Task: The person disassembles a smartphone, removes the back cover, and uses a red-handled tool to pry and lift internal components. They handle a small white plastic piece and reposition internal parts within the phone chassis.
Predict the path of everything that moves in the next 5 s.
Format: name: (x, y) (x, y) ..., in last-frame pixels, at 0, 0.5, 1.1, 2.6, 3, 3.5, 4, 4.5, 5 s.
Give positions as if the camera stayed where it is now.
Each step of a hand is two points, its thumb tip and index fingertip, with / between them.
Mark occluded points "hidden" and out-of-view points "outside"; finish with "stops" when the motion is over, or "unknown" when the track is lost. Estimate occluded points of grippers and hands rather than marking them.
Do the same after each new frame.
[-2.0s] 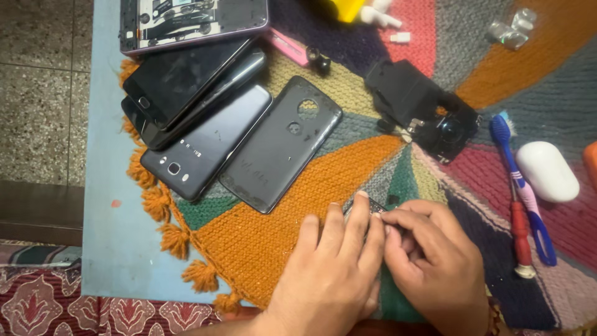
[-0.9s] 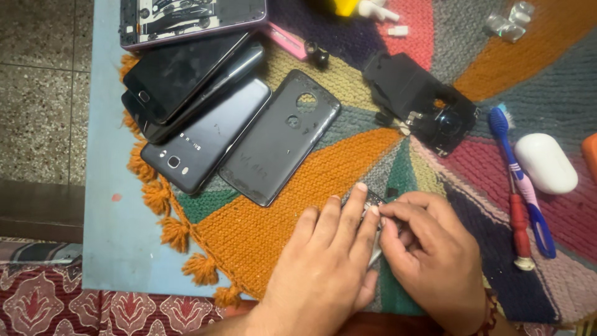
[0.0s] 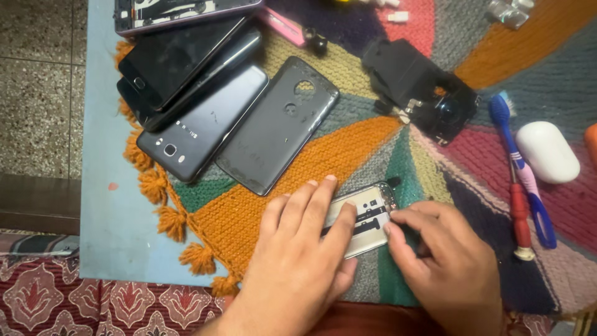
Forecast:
opened smartphone chassis with black ribbon cables: (335, 228) (329, 228) (333, 229) (326, 230) stops
left hand: (349, 262)/(349, 206) (347, 264)/(349, 215) (346, 269)/(347, 230) (340, 273)/(337, 216) (337, 273)/(331, 222) (342, 272)/(337, 216) (329, 271)/(306, 201) (291, 255)/(275, 214) (341, 257)/(329, 213)
right hand: (387, 231)/(396, 211) (384, 233)/(380, 196) (383, 236)/(376, 200) (378, 236)/(370, 190) (371, 235)/(366, 190) (375, 239)/(366, 195) (376, 235)/(372, 193) (369, 234)/(365, 193) (433, 220)/(442, 186)

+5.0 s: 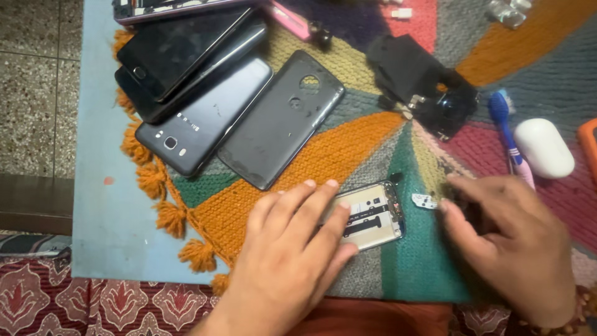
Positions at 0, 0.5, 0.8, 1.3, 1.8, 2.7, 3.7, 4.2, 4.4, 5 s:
red-handled screwdriver: (531, 202) (531, 202) (531, 202) (531, 202) (531, 202) (531, 202) (541, 197) (569, 231) (545, 242) (475, 243)
small white plastic piece: (427, 202) (451, 188) (458, 184) (474, 187) stops
opened smartphone chassis with black ribbon cables: (338, 222) (341, 221) (341, 220) (343, 218) (347, 220) (345, 221) (352, 222) (352, 228) (351, 225) (345, 218)
left hand: (355, 247)/(344, 203) (375, 259)/(361, 195) (376, 267)/(376, 204) (387, 267)/(393, 201) (393, 263)/(400, 204) (392, 260)/(397, 205) (400, 266)/(407, 207) (401, 271)/(407, 211) (400, 269)/(406, 210) (393, 259)/(399, 201)
right hand: (442, 212)/(451, 178) (450, 208)/(459, 185) (461, 202)/(469, 183) (566, 188)/(563, 178) (514, 215)/(518, 189) (474, 223)/(484, 191) (521, 231)/(537, 207) (555, 251)/(569, 238) (531, 257)/(562, 243) (446, 245)/(472, 237)

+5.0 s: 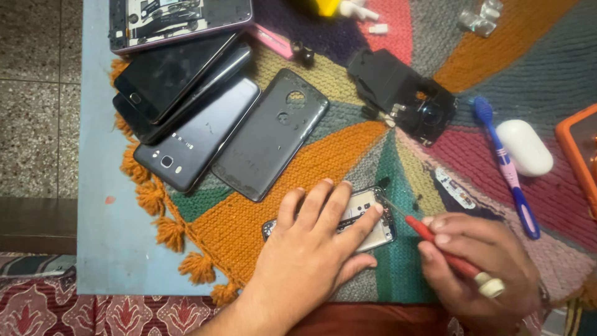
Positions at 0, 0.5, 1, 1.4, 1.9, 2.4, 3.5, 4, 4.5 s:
red-handled screwdriver: (438, 243) (422, 248) (493, 240) (544, 246) (499, 216) (507, 216) (517, 231) (484, 232) (455, 229)
small white plastic piece: (454, 189) (454, 189) (454, 189) (454, 189) (454, 187) (465, 179) (460, 188) (445, 194) (433, 189)
opened smartphone chassis with black ribbon cables: (328, 225) (327, 225) (330, 226) (331, 229) (333, 230) (331, 236) (333, 236) (332, 238) (328, 234)
left hand: (374, 261)/(376, 207) (371, 261)/(374, 207) (373, 264)/(377, 211) (374, 268)/(379, 216) (382, 274)/(384, 211) (381, 264)/(379, 211) (385, 269)/(385, 218) (381, 270)/(381, 222) (375, 265)/(375, 218)
right hand: (423, 246)/(445, 237) (409, 251)/(424, 242) (477, 230)/(491, 230) (552, 216)/(555, 211) (459, 209)/(469, 186) (470, 202)/(484, 181) (471, 213)/(482, 188) (446, 223)/(457, 200) (427, 223)/(439, 199)

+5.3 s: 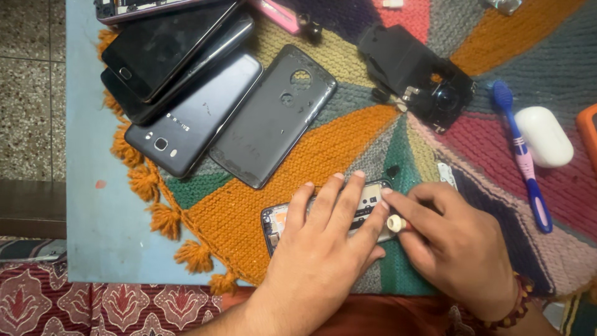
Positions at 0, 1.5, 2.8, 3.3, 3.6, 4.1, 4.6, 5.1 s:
left hand: (382, 254)/(381, 202) (372, 255)/(367, 207) (327, 226)/(334, 185) (333, 219)/(343, 187) (339, 207)/(340, 171) (361, 214)/(354, 205) (369, 209)/(363, 200) (333, 201)/(337, 195)

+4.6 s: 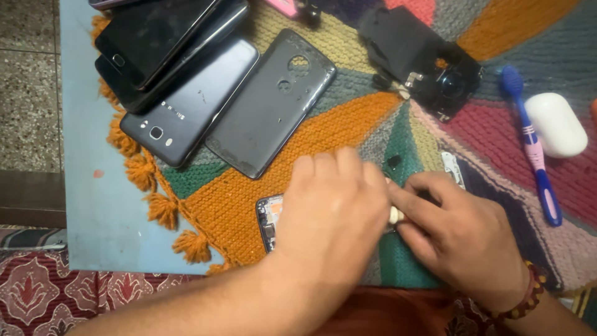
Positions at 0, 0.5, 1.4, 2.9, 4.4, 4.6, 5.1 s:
red-handled screwdriver: (399, 217) (400, 219) (395, 215) (394, 212) (482, 208) (500, 196) (435, 223)
opened smartphone chassis with black ribbon cables: (326, 214) (326, 214) (326, 214) (317, 202) (315, 210) (316, 209) (316, 205)
left hand: (365, 199)/(359, 189) (326, 190)/(331, 183) (329, 206)/(330, 204) (344, 224)/(325, 164) (343, 182)/(333, 185) (341, 182)/(333, 179) (354, 181)/(348, 171)
right hand: (400, 223)/(386, 187) (398, 225)/(385, 189) (395, 221)/(380, 184) (391, 211)/(377, 176) (491, 194)/(461, 183) (489, 198)/(487, 183) (405, 216)/(423, 208)

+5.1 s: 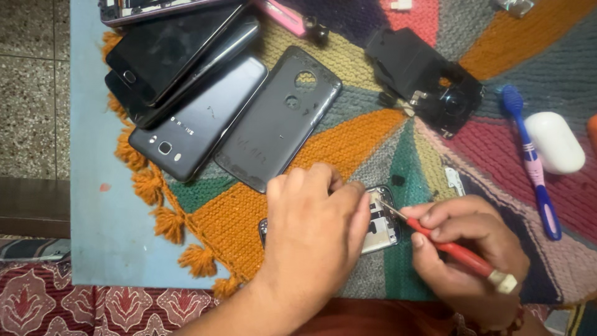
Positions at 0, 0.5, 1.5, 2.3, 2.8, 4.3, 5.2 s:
red-handled screwdriver: (446, 244) (443, 236) (441, 238) (451, 240) (432, 244) (586, 247) (570, 254)
opened smartphone chassis with black ribbon cables: (329, 225) (329, 222) (328, 222) (328, 224) (329, 225) (335, 236) (336, 245)
left hand: (368, 203)/(362, 193) (371, 196)/(361, 195) (373, 195)/(358, 198) (376, 194)/(361, 195) (356, 207)/(359, 183) (399, 273)/(396, 218) outside
right hand: (415, 236)/(434, 228) (414, 226)/(434, 222) (414, 228)/(436, 224) (425, 225)/(444, 228) (403, 231)/(420, 233) (547, 233)/(541, 233) (520, 226)/(526, 221)

